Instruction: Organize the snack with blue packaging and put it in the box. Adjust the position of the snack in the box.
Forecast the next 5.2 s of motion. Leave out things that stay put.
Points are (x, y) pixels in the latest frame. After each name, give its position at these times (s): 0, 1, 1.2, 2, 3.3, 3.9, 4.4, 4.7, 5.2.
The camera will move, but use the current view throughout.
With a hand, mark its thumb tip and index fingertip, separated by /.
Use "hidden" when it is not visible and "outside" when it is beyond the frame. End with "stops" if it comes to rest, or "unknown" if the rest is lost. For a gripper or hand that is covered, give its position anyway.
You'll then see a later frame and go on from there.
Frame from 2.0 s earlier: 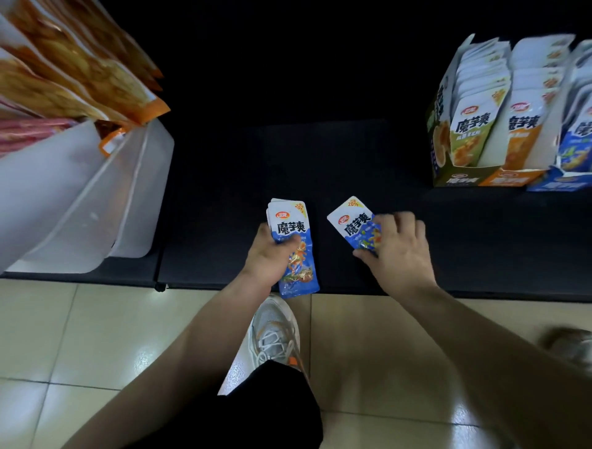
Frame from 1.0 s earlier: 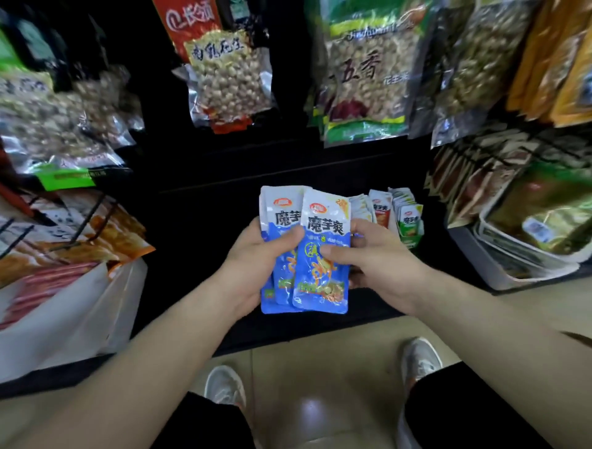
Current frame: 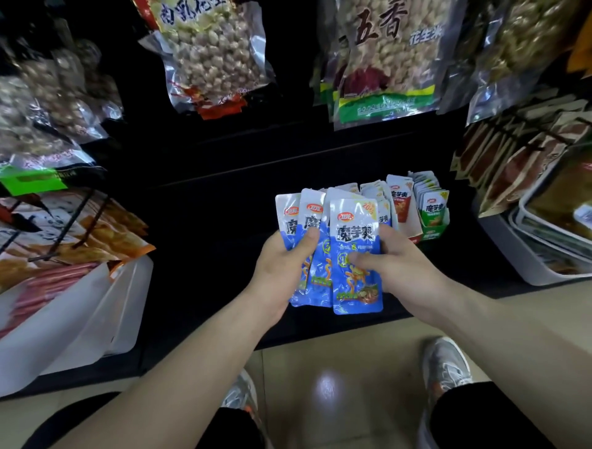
stack of blue snack packets: (310, 248) (360, 247) (373, 228) (390, 215) (386, 214) (390, 224) stops
olive snack display box: (326, 251) (326, 251) (326, 251) (326, 251) (326, 251) (326, 251) (334, 250) (328, 255) (336, 270)
bunch of olive snack packets: (323, 219) (323, 219) (323, 219) (323, 219) (323, 219) (323, 219) (322, 202) (324, 222) (327, 240)
left hand: (315, 229)/(322, 228) (365, 250)/(357, 240) (377, 229)/(367, 222) (388, 222)/(377, 215) (387, 212)/(376, 198) (390, 219)/(389, 202) (353, 229)/(350, 212) (308, 255)/(304, 244) (326, 254)/(318, 235)
right hand: (346, 254)/(347, 239) (426, 267)/(425, 255) (436, 267)/(432, 258) (417, 285)/(414, 279) (395, 282)/(394, 277) (394, 284)/(394, 279) (365, 249)/(364, 244) (343, 261)/(331, 240) (324, 251)/(325, 209)

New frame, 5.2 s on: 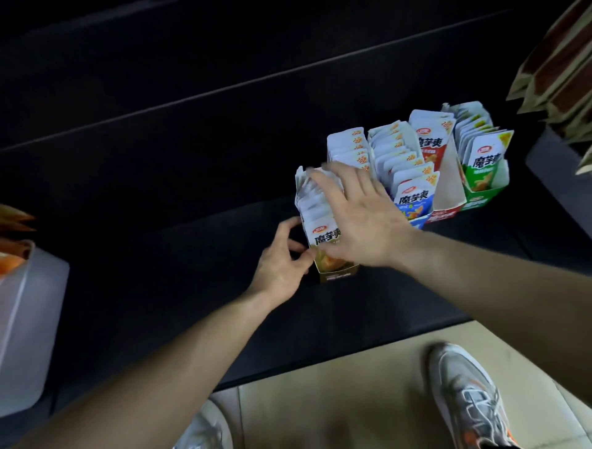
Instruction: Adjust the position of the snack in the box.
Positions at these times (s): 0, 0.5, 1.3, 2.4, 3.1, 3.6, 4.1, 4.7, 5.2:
olive snack display box: (334, 265) (335, 266) (335, 262) (339, 258) (339, 259) (340, 258) (341, 257) (323, 241) (328, 238)
bunch of olive snack packets: (320, 222) (331, 240) (322, 223) (324, 208) (323, 205) (321, 206) (326, 205) (307, 184) (308, 183)
left hand: (319, 246)/(304, 217) (314, 247)/(302, 221) (315, 252)/(306, 224) (321, 250)/(310, 219) (321, 211)/(294, 169) (329, 228)/(304, 177) (319, 224)/(304, 209) (303, 177)/(293, 187) (300, 204)/(276, 194)
right hand: (316, 247)/(315, 173) (332, 252)/(325, 200) (324, 233)/(308, 183) (323, 214)/(314, 149) (333, 209)/(341, 161) (333, 204)/(310, 155) (359, 216)/(355, 198) (329, 223)/(326, 180) (353, 255)/(353, 253)

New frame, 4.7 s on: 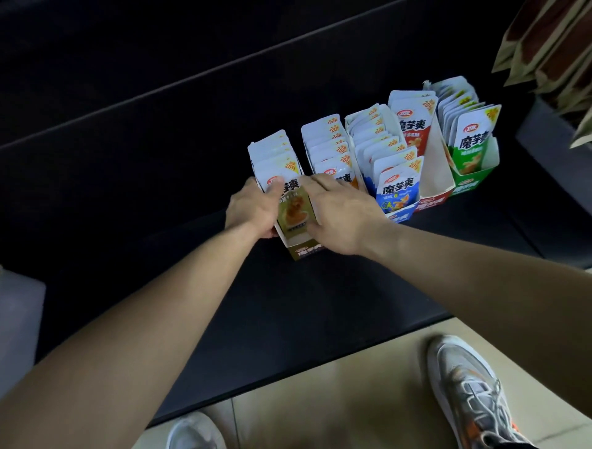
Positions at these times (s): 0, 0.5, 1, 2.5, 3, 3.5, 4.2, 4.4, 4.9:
olive snack display box: (300, 243) (306, 238) (308, 231) stops
orange snack display box: hidden (362, 219) (356, 262) (354, 261) (355, 261) (353, 252) stops
bunch of orange snack packets: (329, 153) (329, 153) (339, 213) (340, 221) (340, 223) (336, 205) (336, 206) (337, 206) (335, 200)
left hand: (278, 174)/(270, 185) (276, 203)/(251, 194) (326, 245)/(311, 223) (338, 240)/(319, 209) (340, 240)/(318, 207) (335, 233)/(320, 208) stops
right hand: (308, 222)/(302, 175) (335, 254)/(336, 252) (339, 221)/(324, 163) (351, 221)/(326, 179) (354, 220)/(338, 192) (357, 193)/(334, 174) (345, 203)/(330, 165) (356, 203)/(336, 168) (355, 197)/(327, 154)

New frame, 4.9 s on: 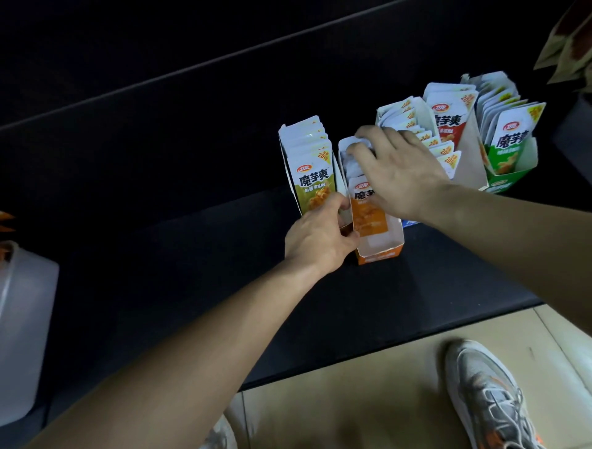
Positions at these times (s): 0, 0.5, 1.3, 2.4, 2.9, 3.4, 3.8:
stack of blue snack packets: (449, 163) (449, 163) (449, 163) (449, 163) (449, 163) (449, 163) (446, 175)
olive snack display box: (345, 220) (345, 220) (345, 220) (345, 220) (332, 231) (313, 219) (313, 219)
orange snack display box: (380, 247) (381, 248) (380, 245) (370, 247) (358, 222) (385, 218) (385, 218)
bunch of orange snack packets: (364, 194) (365, 197) (363, 188) (370, 185) (357, 156) stops
left hand: (362, 227)/(349, 204) (363, 228)/(349, 203) (367, 226)/(352, 202) (342, 217)/(339, 204) (316, 216)/(296, 192) (365, 200)/(356, 185) (396, 193)/(390, 183)
right hand: (383, 192)/(358, 146) (379, 195)/(360, 154) (382, 182)/(355, 124) (366, 250)/(371, 226) (369, 222)/(353, 205) (443, 205)/(458, 158) (417, 198)/(398, 123)

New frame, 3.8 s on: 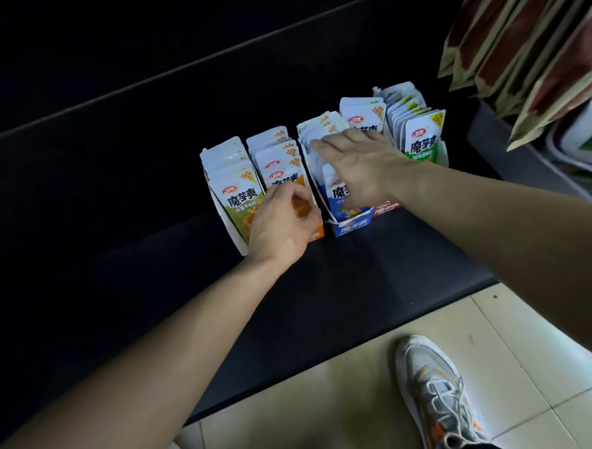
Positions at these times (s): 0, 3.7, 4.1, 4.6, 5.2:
left hand: (318, 206)/(310, 197) (323, 215)/(326, 194) (322, 221)/(328, 200) (305, 138)/(308, 128) (311, 134)/(309, 130)
right hand: (343, 207)/(315, 138) (342, 209)/(325, 168) (338, 197)/(324, 161) stops

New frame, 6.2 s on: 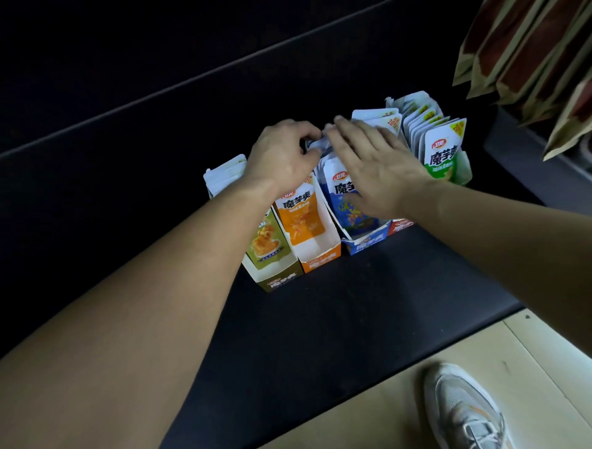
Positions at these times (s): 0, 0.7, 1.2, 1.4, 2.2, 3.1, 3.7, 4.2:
blue snack display box: (367, 238) (387, 239) stops
red snack display box: (401, 225) (401, 225) (432, 218) (439, 231) (430, 228) (424, 202) (422, 186) (422, 186)
bunch of red snack packets: (379, 120) (379, 120) (379, 120) (418, 165) (388, 172) (397, 142) stops
left hand: (318, 141)/(321, 129) (322, 143)/(318, 128) (405, 233)/(400, 205) (405, 240)/(398, 209) (400, 240)/(398, 210) (361, 243)/(371, 211) (325, 253)/(313, 219) (445, 220)/(441, 188)
right hand: (344, 196)/(336, 121) (390, 184)/(401, 154) (419, 243)/(427, 249) (428, 169)/(421, 123) (396, 152)/(382, 127) (403, 245)/(399, 215) (427, 205)/(420, 178) (472, 191)/(469, 133)

